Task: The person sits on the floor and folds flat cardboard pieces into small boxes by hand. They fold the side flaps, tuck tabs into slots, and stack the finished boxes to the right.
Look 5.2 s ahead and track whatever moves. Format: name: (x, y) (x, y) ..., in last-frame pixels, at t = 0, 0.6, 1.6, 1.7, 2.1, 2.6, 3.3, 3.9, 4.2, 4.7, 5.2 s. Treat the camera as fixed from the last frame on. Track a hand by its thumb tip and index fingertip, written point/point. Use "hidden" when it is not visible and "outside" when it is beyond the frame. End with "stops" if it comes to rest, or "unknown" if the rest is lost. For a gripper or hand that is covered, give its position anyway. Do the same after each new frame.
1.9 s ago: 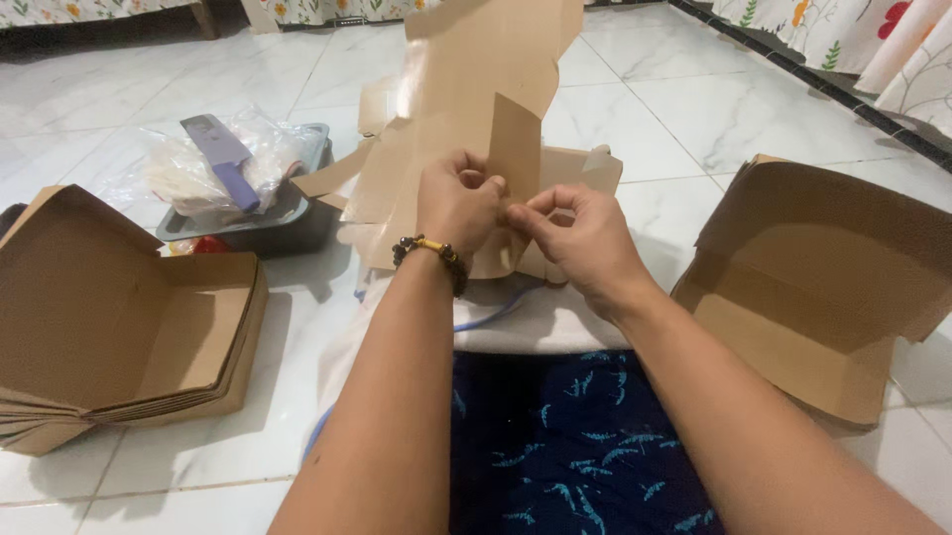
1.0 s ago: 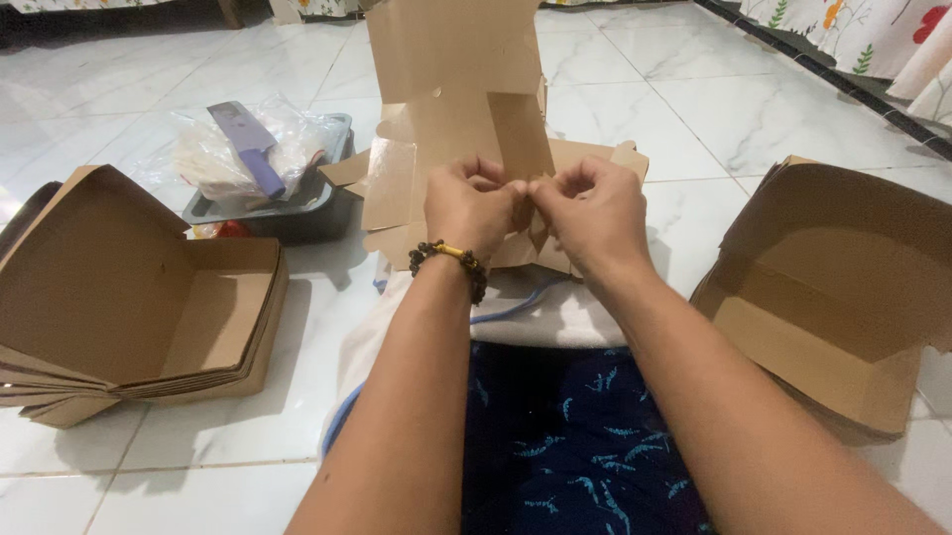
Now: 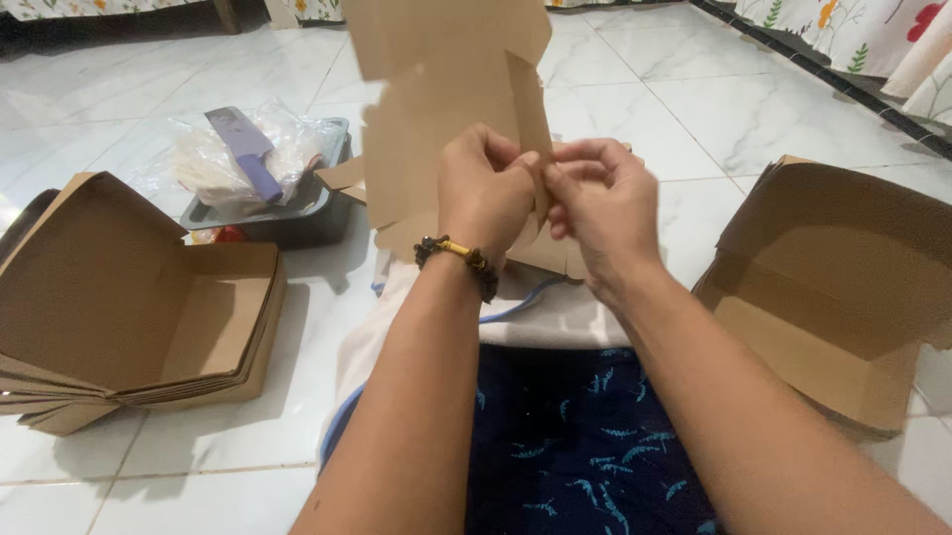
brown cardboard box blank: (446, 104) (480, 92) (512, 131) (511, 132) (498, 132) (503, 147) (487, 132) (482, 137) (505, 151) (506, 155) (542, 146)
left hand: (529, 149)/(517, 156) (529, 167)/(516, 179) (531, 187)/(527, 183) (527, 185)/(519, 182) (520, 189)/(515, 176) (517, 212)/(500, 212) (501, 186)/(494, 197) (506, 196)/(505, 192) (529, 241)/(509, 215) (541, 255)/(521, 230) (392, 234)/(421, 191)
right hand: (547, 160)/(549, 164) (568, 182)/(547, 219) (556, 191)/(582, 173) (548, 187)/(583, 165) (556, 179)/(575, 169) (534, 216)/(557, 204) (516, 203)/(532, 184) (536, 209)/(539, 213) (529, 235)/(516, 219) (538, 245)/(523, 233) (586, 200)/(575, 203)

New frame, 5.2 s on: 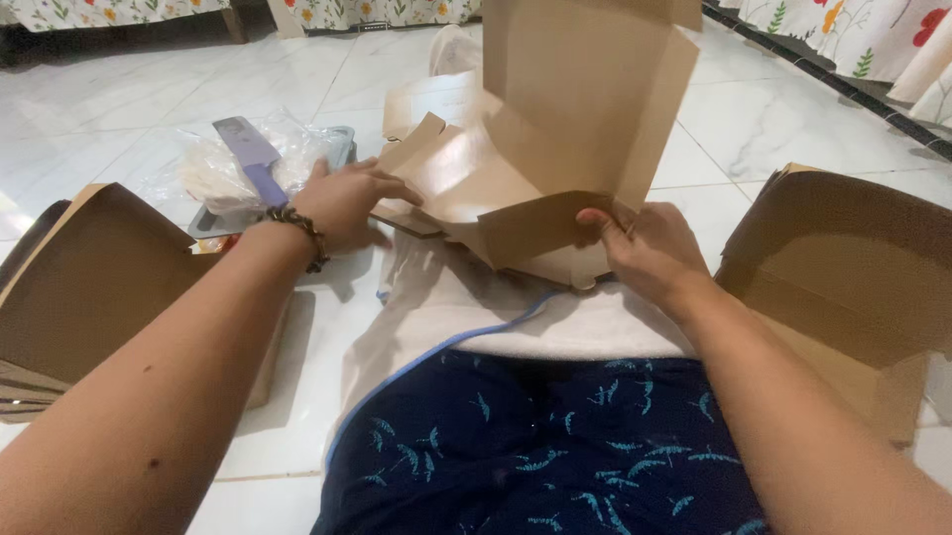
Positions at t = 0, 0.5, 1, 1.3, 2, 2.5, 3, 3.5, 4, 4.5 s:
brown cardboard box blank: (543, 156) (456, 156) (449, 183) (463, 185) (441, 196) (448, 141) (462, 163) (479, 174) stops
left hand: (395, 243)/(423, 201) (487, 127)/(473, 136) (577, 156)/(532, 137) (542, 161)/(519, 145) (481, 147)/(468, 118) (517, 157)/(515, 106) (500, 196)/(500, 173) (523, 216)/(512, 191) (529, 203)/(520, 200) (509, 177)/(503, 192)
right hand: (586, 209)/(576, 212) (511, 216)/(534, 179) (488, 239)/(556, 136) (533, 222)/(550, 163) (510, 212)/(510, 176) (524, 217)/(516, 197) (538, 199)/(536, 198) (536, 196)/(560, 202) (544, 187)/(558, 190) (545, 197)/(563, 201)

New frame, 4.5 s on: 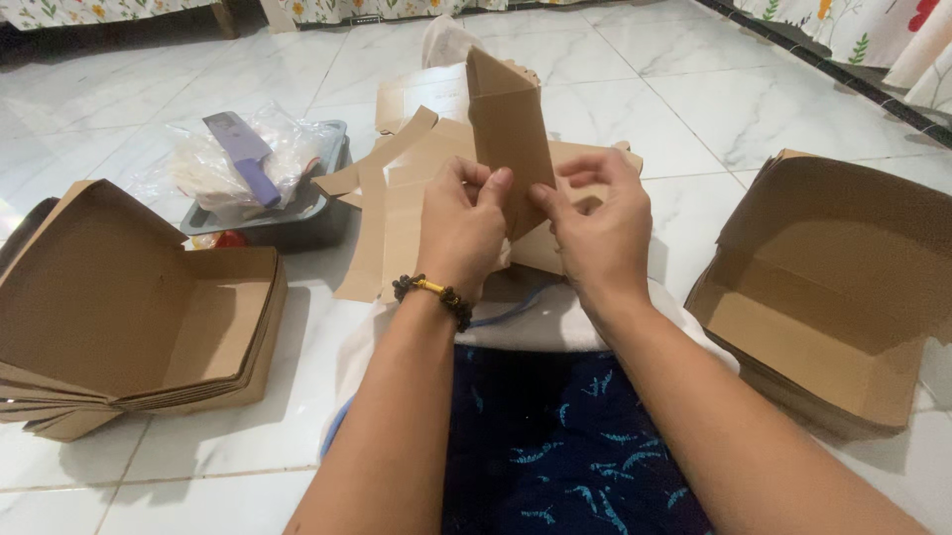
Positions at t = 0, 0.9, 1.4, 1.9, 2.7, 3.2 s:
brown cardboard box blank: (473, 166) (474, 165) (460, 175) (458, 182) (450, 165) (445, 193)
left hand: (501, 168)/(496, 184) (496, 156)/(490, 124) (486, 227)/(499, 200) (517, 194)/(525, 127) (503, 222)/(535, 195) (505, 199)/(504, 193)
right hand: (538, 187)/(556, 191) (548, 178)/(521, 238) (573, 149)/(544, 178) (562, 147)/(547, 171) (587, 200)/(573, 205) (569, 155)/(552, 154)

